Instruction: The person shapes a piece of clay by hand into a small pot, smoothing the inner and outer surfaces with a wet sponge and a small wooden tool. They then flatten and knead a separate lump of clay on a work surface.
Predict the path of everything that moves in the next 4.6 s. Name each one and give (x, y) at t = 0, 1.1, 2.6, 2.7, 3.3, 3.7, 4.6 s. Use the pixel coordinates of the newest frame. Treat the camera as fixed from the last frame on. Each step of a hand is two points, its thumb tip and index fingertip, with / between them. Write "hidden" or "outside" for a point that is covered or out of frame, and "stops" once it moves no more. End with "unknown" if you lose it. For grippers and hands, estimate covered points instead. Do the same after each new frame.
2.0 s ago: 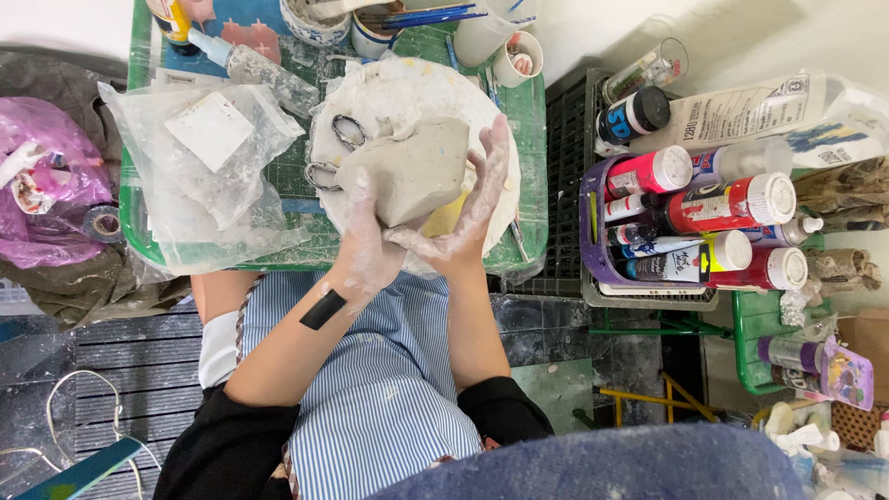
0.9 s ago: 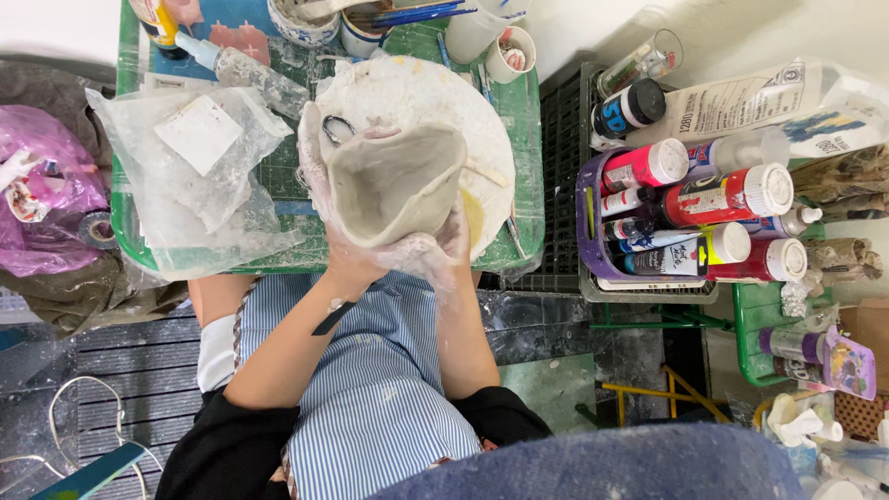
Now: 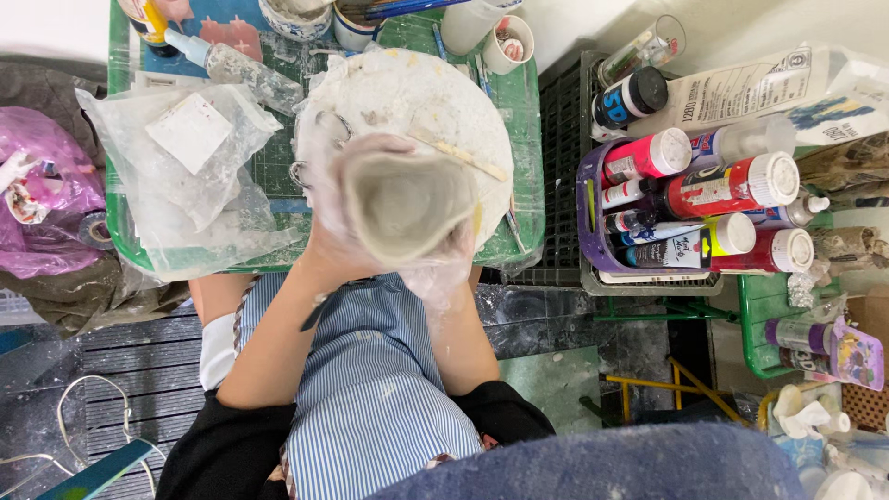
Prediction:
small grey clay pot: (407, 204) (424, 232) (431, 214) (429, 214) (434, 207) (429, 114) (481, 85)
left hand: (444, 249)/(333, 125) (389, 277)/(395, 155) (462, 268)/(398, 148) (461, 266)/(397, 150) (463, 252)/(394, 141) (464, 165)/(375, 56) (492, 141)/(459, 5)
right hand: (451, 218)/(433, 168) (511, 233)/(452, 172) (532, 213)/(455, 164) (530, 214)/(456, 166) (521, 202)/(456, 160) (546, 121)/(490, 78) (542, 67)/(497, 47)

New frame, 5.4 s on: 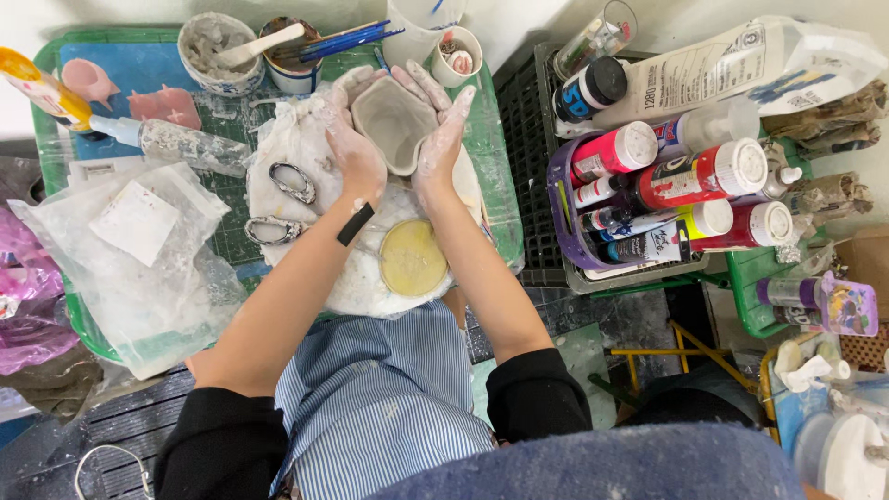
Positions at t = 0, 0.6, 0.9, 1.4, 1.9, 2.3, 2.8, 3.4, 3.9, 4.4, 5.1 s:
left hand: (332, 97)/(365, 72) (343, 95)/(360, 54) (417, 188)/(351, 51) (420, 172)/(365, 59) (418, 191)/(372, 56) (426, 174)/(376, 63) (427, 182)/(375, 61) (433, 182)/(378, 58) (375, 109)/(376, 77) (342, 95)/(344, 55) (425, 173)/(351, 55)
right hand: (471, 90)/(408, 67) (470, 83)/(420, 66) (477, 89)/(430, 69) (479, 89)/(431, 56) (485, 92)/(434, 67) (473, 91)/(423, 74) (496, 97)/(450, 72) (480, 92)/(438, 66) (471, 95)/(424, 77) (486, 95)/(439, 70) (466, 87)/(411, 69)

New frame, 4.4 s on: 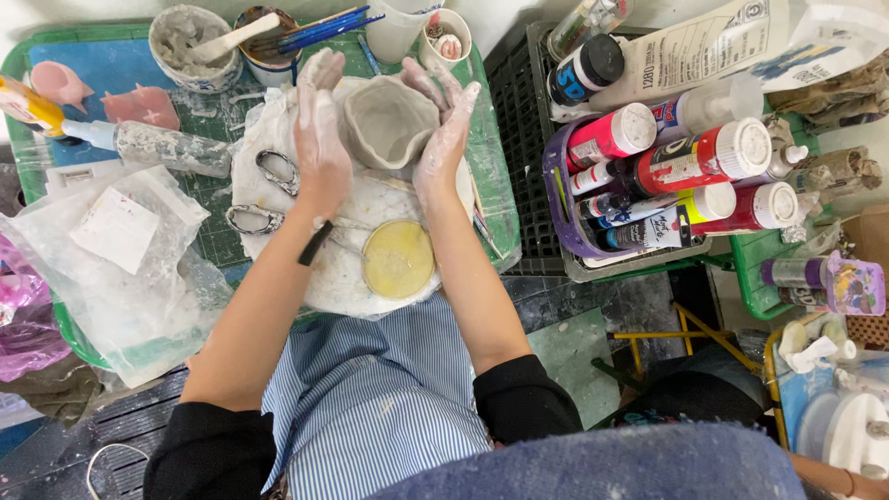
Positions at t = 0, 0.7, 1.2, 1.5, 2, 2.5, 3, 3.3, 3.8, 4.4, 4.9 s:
metal scissors: (278, 201) (278, 201) (278, 201) (278, 201) (278, 201) (278, 201) (278, 201) (278, 201) (278, 201) (278, 201) (262, 253)
left hand: (324, 94)/(326, 52) (415, 173)/(333, 52) (422, 162)/(340, 53) (421, 169)/(341, 53) (422, 171)/(347, 56) (412, 168)/(405, 151) (419, 183)/(399, 139) (353, 117)/(347, 110) (280, 183)/(293, 172) (299, 263)/(281, 243) (279, 260)/(253, 230)
right hand: (477, 89)/(429, 64) (456, 81)/(398, 64) (452, 80)/(393, 69) (470, 79)/(420, 61) (452, 82)/(402, 62) (443, 91)/(419, 116) (459, 91)/(451, 86) (463, 95)/(457, 86) (471, 198)/(459, 204) (410, 260)/(401, 242) (373, 306)/(394, 240)

